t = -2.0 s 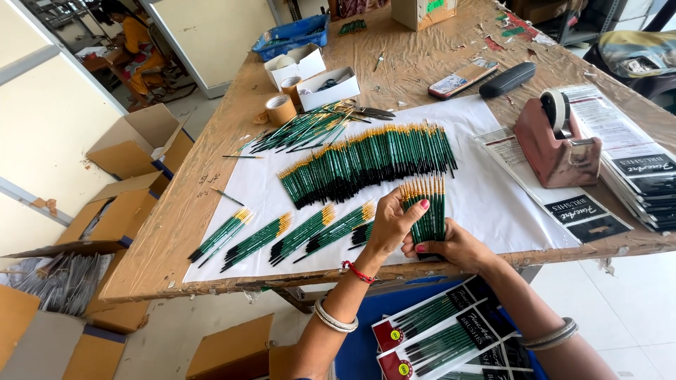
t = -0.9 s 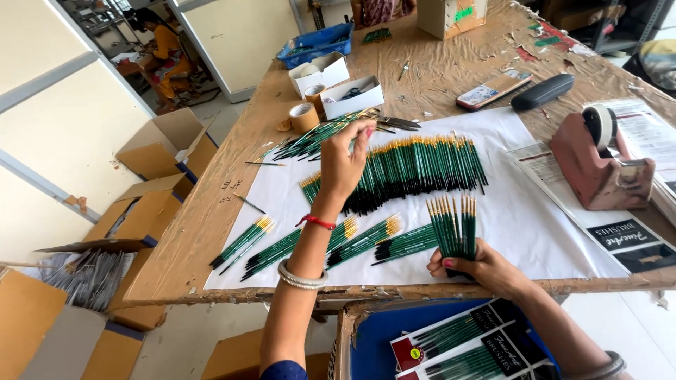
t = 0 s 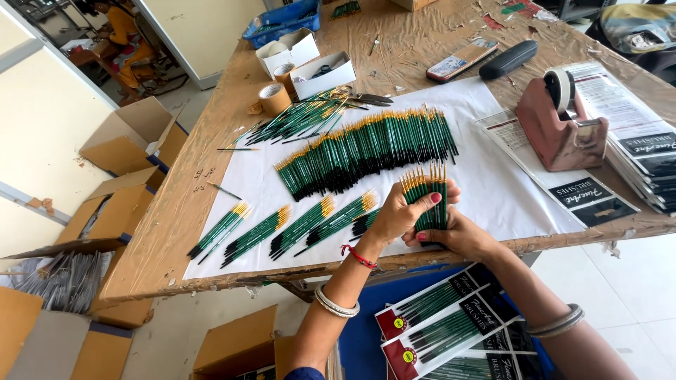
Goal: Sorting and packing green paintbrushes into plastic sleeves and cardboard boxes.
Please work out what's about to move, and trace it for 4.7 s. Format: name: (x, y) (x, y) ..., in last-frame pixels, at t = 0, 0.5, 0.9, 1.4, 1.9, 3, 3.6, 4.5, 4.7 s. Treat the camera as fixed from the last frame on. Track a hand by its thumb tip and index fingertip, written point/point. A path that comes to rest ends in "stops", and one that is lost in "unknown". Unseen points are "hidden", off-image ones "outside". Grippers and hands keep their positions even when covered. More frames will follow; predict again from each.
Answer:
bunch of green paintbrushes: (428, 206) (426, 206) (428, 206) (428, 206) (428, 205) (428, 203) (403, 202) (442, 200) (426, 191)
single green paintbrush: hidden hidden hidden hidden hidden hidden (450, 201) (460, 123) hidden
left hand: (442, 196)/(450, 186) (429, 184)/(443, 180) (443, 191)/(445, 183) (437, 189)/(440, 178) (409, 187)/(412, 184) (434, 187)/(437, 187) (420, 183)/(427, 183) (469, 223)/(450, 206) (456, 219)/(440, 200)
right hand: (419, 234)/(410, 233) (418, 235)/(407, 233) (420, 234)/(408, 232) (419, 232)/(410, 231) (419, 229)/(409, 228) (429, 230)/(415, 219) (427, 230)/(415, 214) (448, 131)/(462, 133) (425, 133)/(443, 129)

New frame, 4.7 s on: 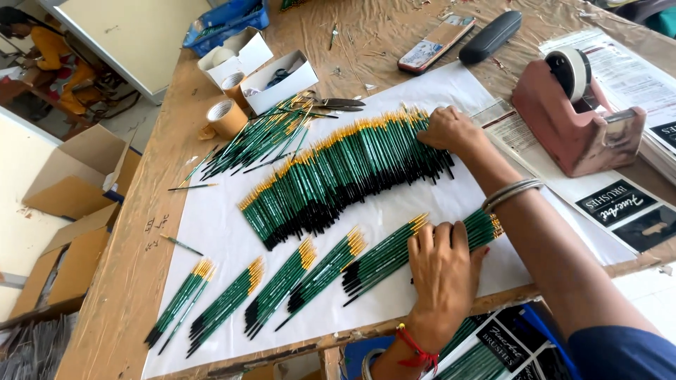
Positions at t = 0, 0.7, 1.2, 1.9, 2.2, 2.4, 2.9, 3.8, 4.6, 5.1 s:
bunch of green paintbrushes: (459, 239) (485, 254) outside stops
bunch of green paintbrushes: (435, 146) (475, 108) (497, 216) (475, 224) (475, 223) (476, 227) (469, 227) (472, 227) (478, 225) (483, 222)
left hand: (486, 249)/(462, 226) (485, 244)/(465, 221) (476, 231)/(493, 215) (513, 252)/(517, 236) (511, 251)/(516, 236) (516, 254)/(526, 241) (514, 257)/(526, 239) (514, 258)/(526, 233) (512, 254)/(521, 231) (515, 257)/(513, 242)
right hand: (419, 134)/(438, 126) (461, 114)/(471, 104) (486, 237)/(477, 236) (473, 263)/(463, 234) (474, 263)/(464, 239) (473, 266)/(462, 242) (470, 268)/(461, 255) (471, 268)/(465, 260) (473, 259)/(463, 251) (473, 261)/(461, 249)

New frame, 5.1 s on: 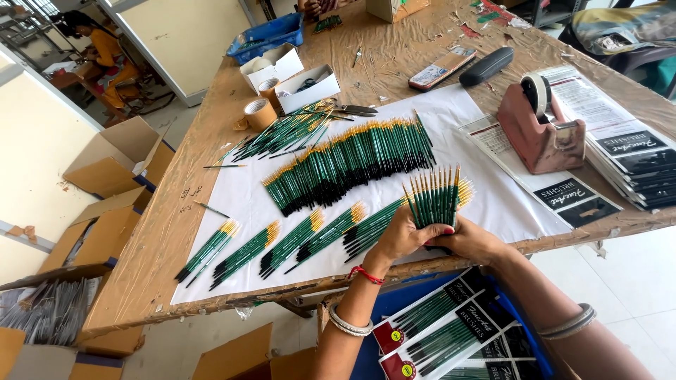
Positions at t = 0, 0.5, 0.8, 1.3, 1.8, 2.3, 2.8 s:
left hand: (450, 228)/(451, 218) (406, 190)/(412, 184) (425, 195)/(421, 188) (431, 190)/(427, 190) (413, 184)/(416, 183) (437, 192)/(437, 193) (446, 197)/(444, 192)

